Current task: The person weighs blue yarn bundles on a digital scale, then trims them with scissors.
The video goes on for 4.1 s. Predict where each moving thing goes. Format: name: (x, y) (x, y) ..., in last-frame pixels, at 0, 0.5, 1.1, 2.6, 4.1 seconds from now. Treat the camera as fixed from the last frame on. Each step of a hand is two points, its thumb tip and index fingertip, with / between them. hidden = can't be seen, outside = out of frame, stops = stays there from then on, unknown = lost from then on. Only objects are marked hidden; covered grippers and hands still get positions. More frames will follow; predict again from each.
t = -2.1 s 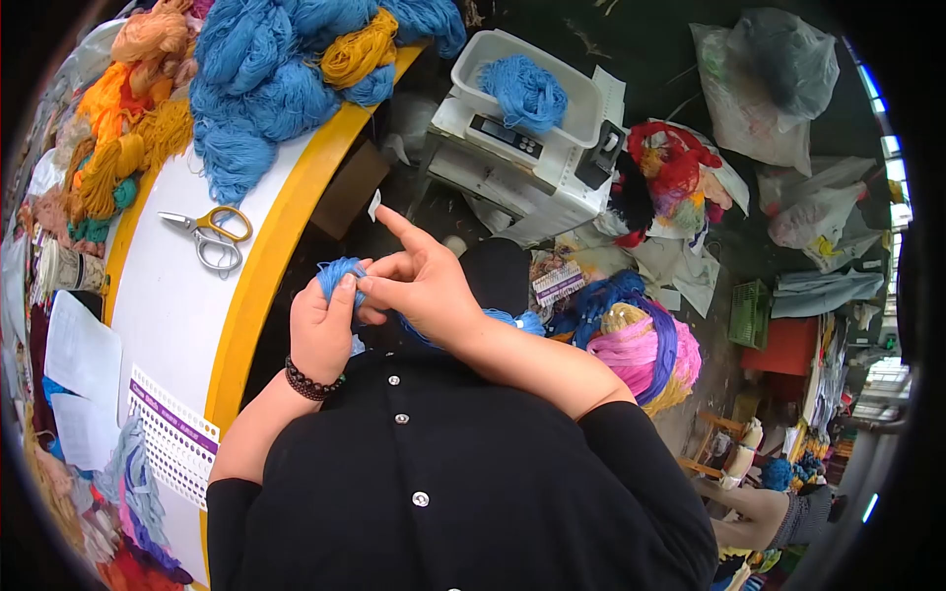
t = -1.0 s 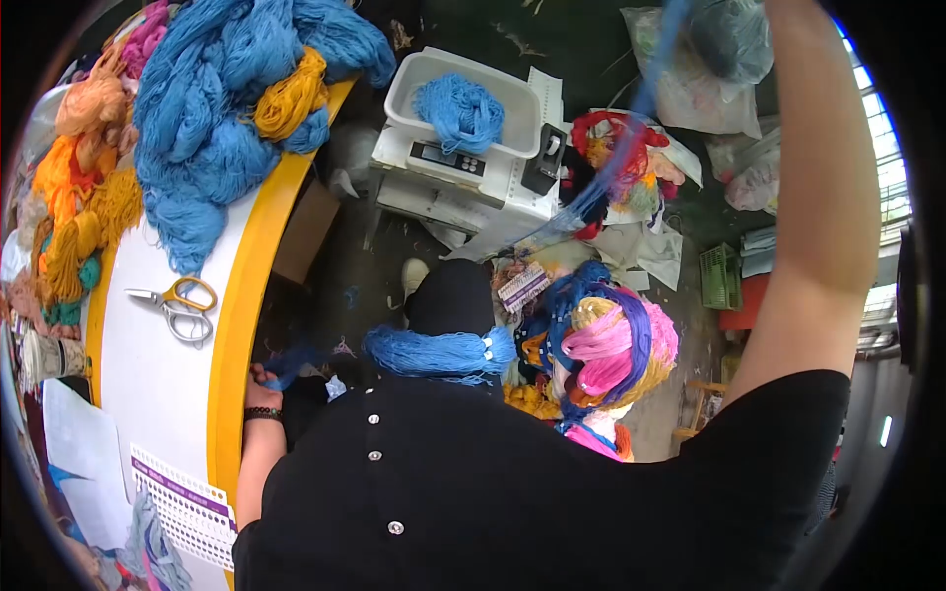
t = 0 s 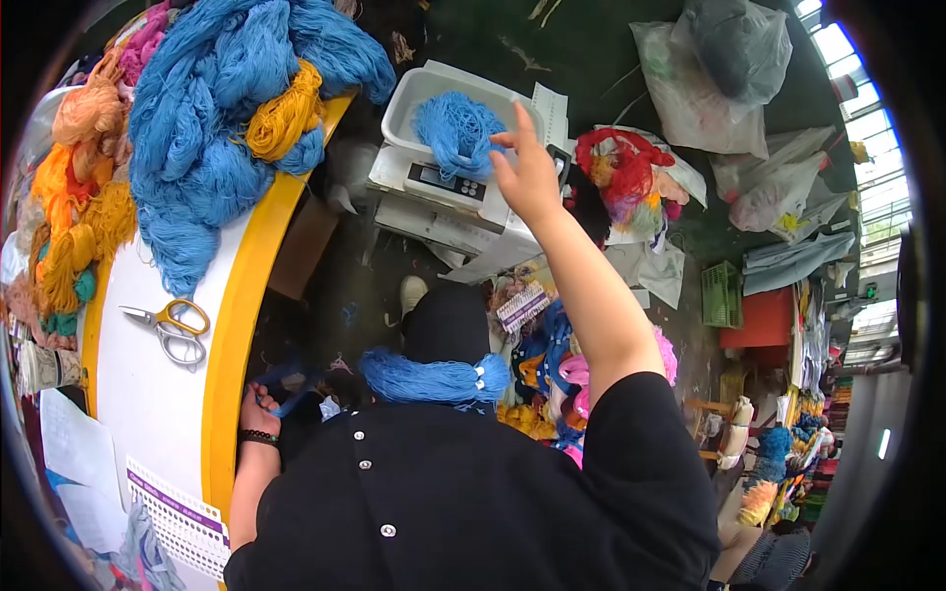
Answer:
blue yarn bundle: (458, 131) (456, 132) (455, 124) (320, 442) (318, 438)
thin blue yarn hank: (287, 387) (292, 386) (288, 386) (240, 490) (252, 488)
small white label: hidden (477, 119) (494, 70) (319, 432) hidden
left hand: (249, 382)/(253, 385) (251, 382)/(256, 385) (253, 382)/(258, 385) (300, 502)/(314, 497) (310, 475)/(310, 474)
right hand: (493, 160)/(511, 107) (473, 189)/(482, 127) (480, 126)/(494, 75) (357, 476)/(330, 425) (338, 491)/(315, 456)

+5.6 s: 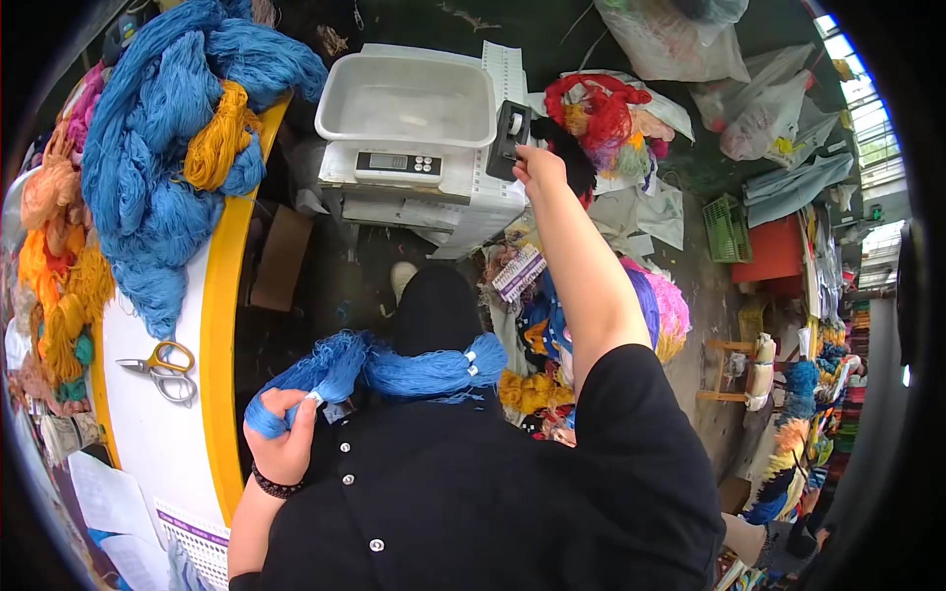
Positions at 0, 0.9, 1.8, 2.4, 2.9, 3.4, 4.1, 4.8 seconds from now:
blue yarn bundle: (325, 375) (309, 371) (296, 393) (308, 408) (307, 396) (300, 403) (414, 333) (424, 367)
thin blue yarn hank: (265, 418) (247, 416) (246, 430) (250, 415) (261, 438) (254, 449) (269, 442) (247, 406)
small white label: (315, 397) (284, 396) (271, 430) (279, 434) (287, 437) (292, 454) (409, 381) hidden
left hand: (309, 403)/(305, 406) (276, 404)/(275, 404) (265, 437)/(265, 435) (250, 438)/(274, 434) (293, 453)/(286, 451) (290, 470)/(285, 465) (248, 461)/(238, 412) (252, 438)/(247, 386)
right hand: (515, 147)/(517, 149) (498, 176)/(501, 181) (282, 428)/(265, 402) (286, 440)/(271, 441) (293, 440)/(276, 411) (302, 466)/(299, 452) (636, 302)/(627, 272) (272, 459)/(266, 443)

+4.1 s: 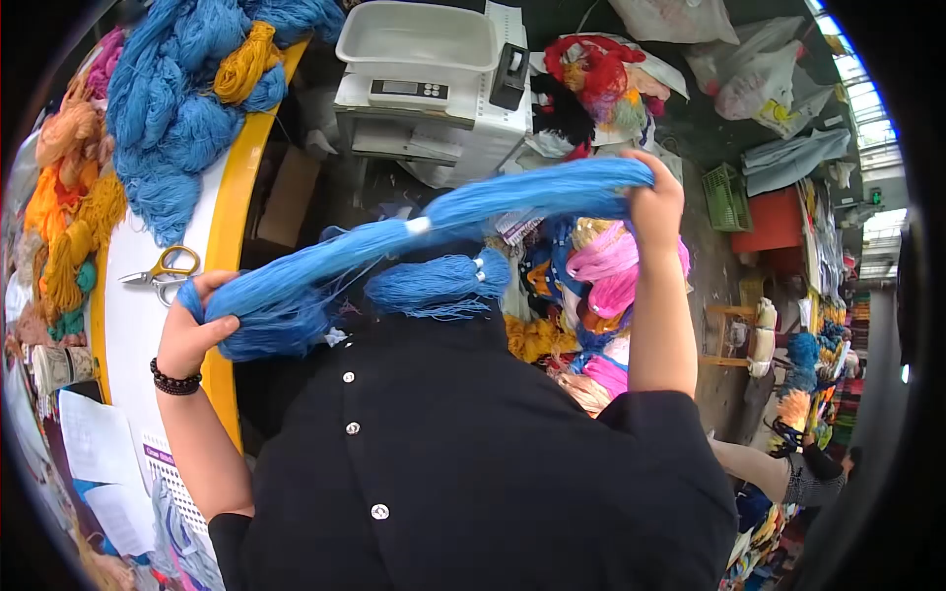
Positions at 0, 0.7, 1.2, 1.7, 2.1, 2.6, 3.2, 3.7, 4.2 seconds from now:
blue yarn bundle: (421, 226) (425, 283) stops
thin blue yarn hank: (266, 334) (254, 287) (349, 2) outside (403, 48) stops
large blue yarn hank: hidden hidden (163, 38) (163, 38) (148, 42) hidden (161, 214) (279, 140) (305, 107)
left hand: (241, 327)/(240, 281) (252, 278)/(255, 238) (172, 228)/(157, 209) (115, 103)/(111, 108) (96, 84)/(98, 82) unknown
right hand: (632, 184)/(620, 156) (268, 318)/(264, 307) unknown

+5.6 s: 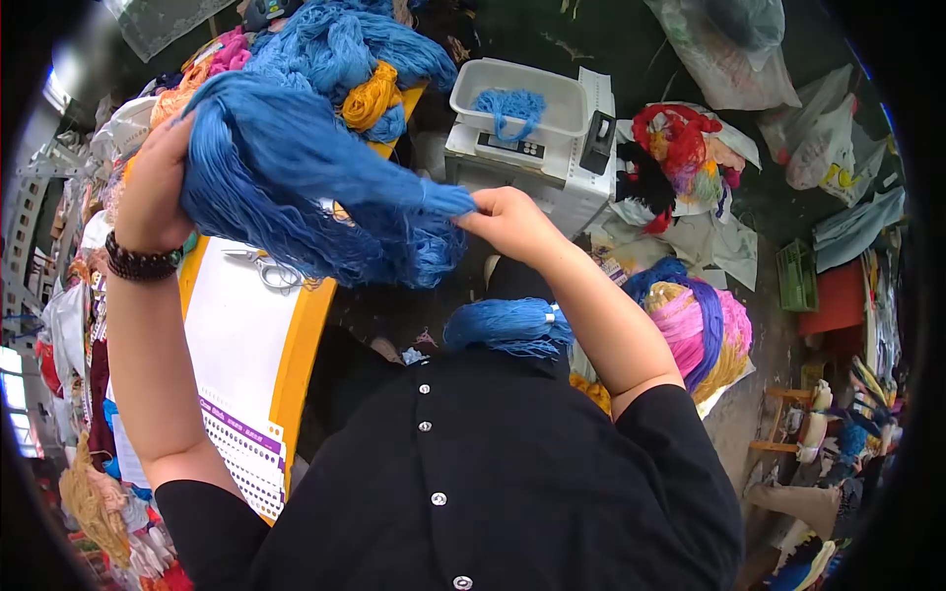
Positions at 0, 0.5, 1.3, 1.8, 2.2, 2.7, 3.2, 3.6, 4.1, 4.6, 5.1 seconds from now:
large blue yarn hank: (310, 185) (289, 202) (269, 219) (264, 213) (267, 213) (266, 216) (302, 229) (382, 167) (387, 156) (377, 162) (392, 213)
left hand: (202, 108)/(243, 94) (221, 84)/(278, 80) (173, 127)/(235, 102) (156, 121)/(207, 93) (160, 119)/(211, 97) (169, 124)/(225, 110) (170, 242)/(221, 188) (439, 314)/(454, 312) (291, 118)/(259, 83) (210, 163)/(205, 139) (241, 209)/(219, 164)
right hand: (457, 225)/(461, 224) (402, 248)/(400, 241) (356, 258)/(362, 245) (388, 229)/(384, 230) (390, 236)/(379, 219) (413, 241)/(392, 258) (352, 154)/(345, 134) (322, 177)/(300, 114) (411, 108)/(405, 71) (528, 129)/(519, 105) (532, 140)/(541, 99)

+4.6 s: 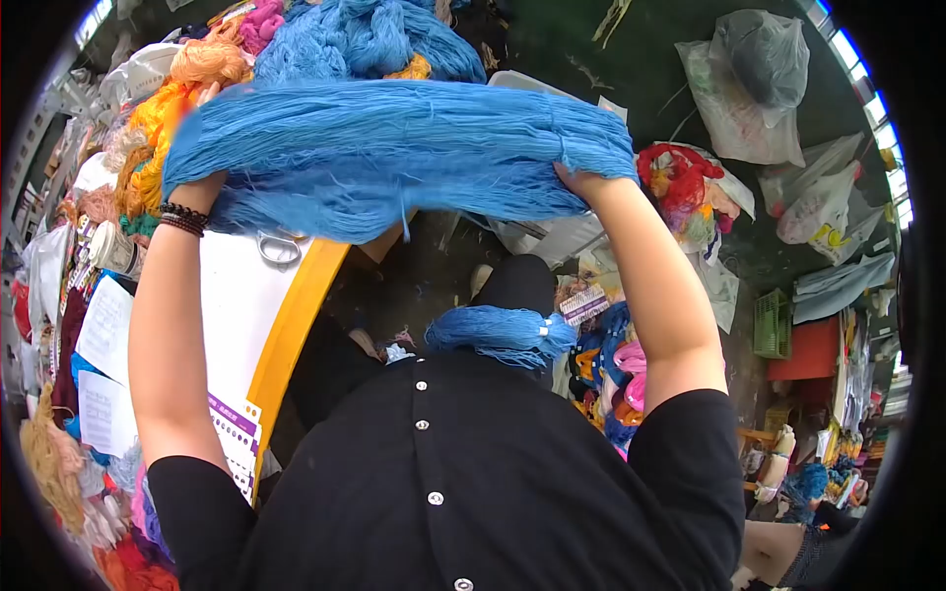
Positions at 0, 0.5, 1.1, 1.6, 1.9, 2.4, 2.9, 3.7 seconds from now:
large blue yarn hank: (402, 152) (417, 203) (418, 211) (421, 219) (535, 195) (504, 168) (341, 304) (299, 326)
scissors with yellow and grey handles: (273, 248) (273, 248) (273, 248) (273, 248) (273, 248) (273, 248) (273, 248) (287, 225)
left hand: (234, 117)/(234, 91) (265, 170)/(250, 117) (240, 122)/(258, 124) (241, 207)/(246, 154) (413, 356)/(419, 343) (449, 312)/(469, 237) (354, 351)/(399, 325) (309, 357)/(333, 315)
right hand: (558, 148)/(553, 123) (563, 160)/(579, 123) (575, 252)/(543, 215) (563, 141)/(570, 114) (498, 143)/(518, 78) (403, 128)/(366, 47) (434, 268)/(444, 267) (313, 253)/(309, 249)

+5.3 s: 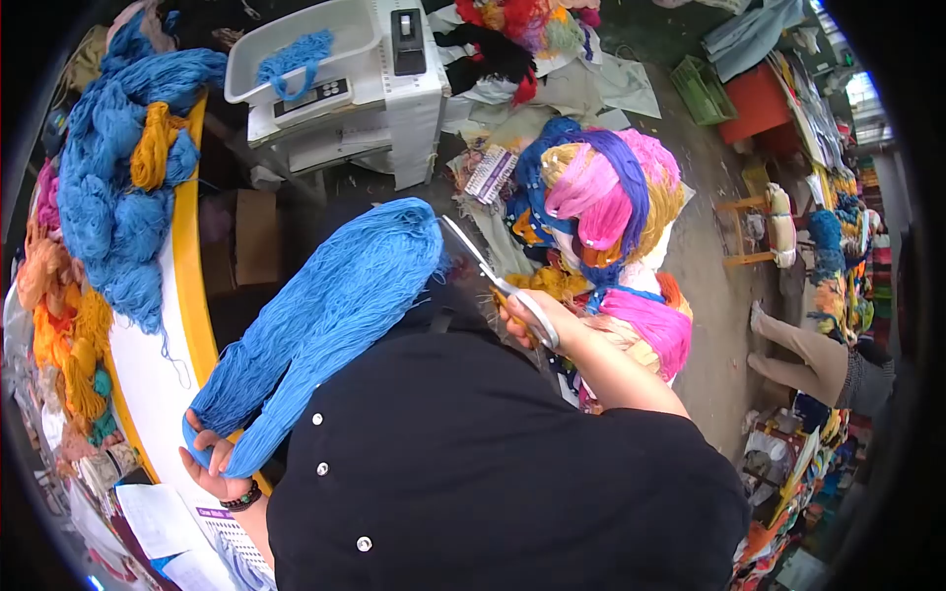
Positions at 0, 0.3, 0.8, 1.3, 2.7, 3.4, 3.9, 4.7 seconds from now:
large blue yarn hank: (325, 318) (326, 315) (326, 314) hidden (258, 351) (250, 356) (257, 337) (242, 359)
scissors with yellow and grey handles: (503, 285) (495, 285) (499, 281) (503, 283) (264, 319) (236, 347) (324, 354) (282, 313)
right hand: (504, 296)/(507, 317) (494, 295)/(499, 318) (505, 293)/(498, 312) (513, 296)/(500, 315) (288, 323)/(318, 334) (295, 398)/(304, 353) (368, 381)/(390, 345) (330, 366)/(339, 327)

